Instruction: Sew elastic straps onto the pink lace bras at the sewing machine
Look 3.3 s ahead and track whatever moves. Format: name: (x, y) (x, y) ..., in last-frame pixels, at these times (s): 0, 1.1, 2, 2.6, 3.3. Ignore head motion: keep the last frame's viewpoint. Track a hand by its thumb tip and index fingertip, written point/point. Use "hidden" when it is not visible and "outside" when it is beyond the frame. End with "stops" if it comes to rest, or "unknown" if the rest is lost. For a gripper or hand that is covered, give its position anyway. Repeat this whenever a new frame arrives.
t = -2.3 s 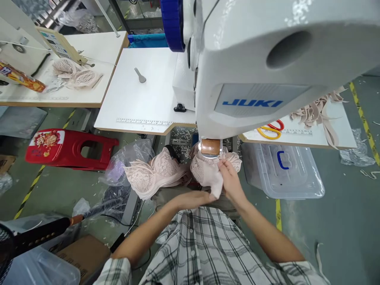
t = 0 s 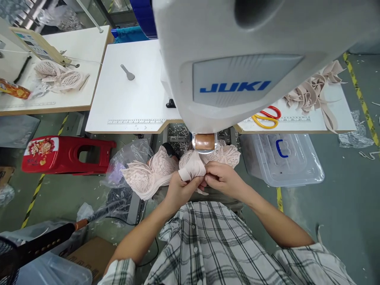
pink lace bra: (203, 164) (202, 160) (207, 159) (204, 160) (196, 147)
left hand: (206, 177)/(204, 182) (202, 171)/(201, 175) (208, 169)/(203, 176) (207, 166)/(203, 169) (198, 167)/(206, 150)
right hand: (205, 176)/(205, 183) (210, 169)/(210, 168) (206, 172)/(208, 174) (211, 168)/(211, 171) (215, 143)/(226, 140)

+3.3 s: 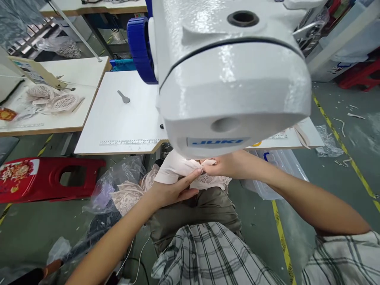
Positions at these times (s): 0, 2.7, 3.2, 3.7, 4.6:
pink lace bra: (190, 170) (194, 179) (197, 180) (194, 172) (215, 184)
left hand: (193, 189)/(200, 172) (197, 180)/(193, 165) (195, 181)/(190, 162) (203, 179)/(189, 157) (208, 198)/(206, 197)

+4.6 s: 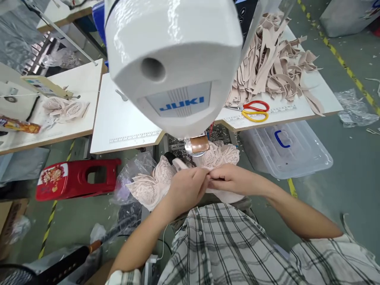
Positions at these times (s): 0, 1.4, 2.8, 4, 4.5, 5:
pink lace bra: (215, 162) (202, 166) (196, 167) (200, 162) (212, 163) (195, 173)
red and yellow scissors: (252, 111) (252, 111) (226, 180) (245, 127) (257, 104) (257, 104)
left hand: (208, 175)/(207, 176) (198, 164)/(195, 175) (189, 170)/(193, 175) (185, 162)/(190, 172) (198, 174)/(195, 166) (206, 217)/(198, 168)
right hand: (204, 183)/(213, 190) (216, 150)/(211, 149) (227, 183)/(222, 176) (240, 136)/(238, 129) (219, 151)/(222, 155) (209, 155)/(208, 159)

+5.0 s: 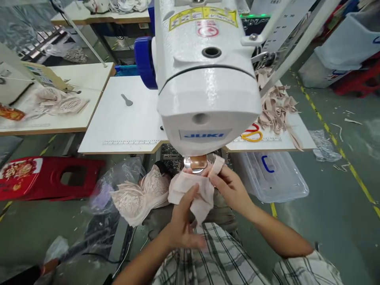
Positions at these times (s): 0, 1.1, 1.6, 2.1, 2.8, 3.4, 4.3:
pink lace bra: (193, 190) (187, 170) (188, 170) (190, 170) (190, 169) (199, 170) (212, 189)
left hand: (200, 240)/(195, 185) (199, 179)/(196, 163) (200, 178)/(196, 165) (195, 180)/(192, 163) (202, 181)/(199, 161) (211, 191)/(197, 165) (208, 200)/(209, 207)

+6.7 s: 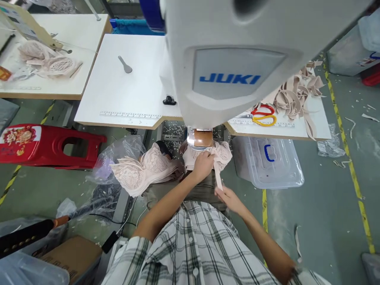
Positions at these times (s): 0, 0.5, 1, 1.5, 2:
pink lace bra: (208, 155) (200, 156) stops
pink lace bra: (144, 169) (144, 169) (144, 169) (136, 173) (194, 204)
pink elastic strap: (218, 177) (209, 176) (196, 175) (196, 174) (210, 184)
left hand: (212, 160)/(216, 156) (208, 180)/(210, 188) (191, 177)/(197, 170) (128, 174)/(129, 177) (199, 183)/(191, 193)
right hand: (217, 186)/(221, 194) (215, 159)/(213, 166) (198, 165)/(188, 172) (191, 174)/(193, 171) (203, 206)/(208, 210)

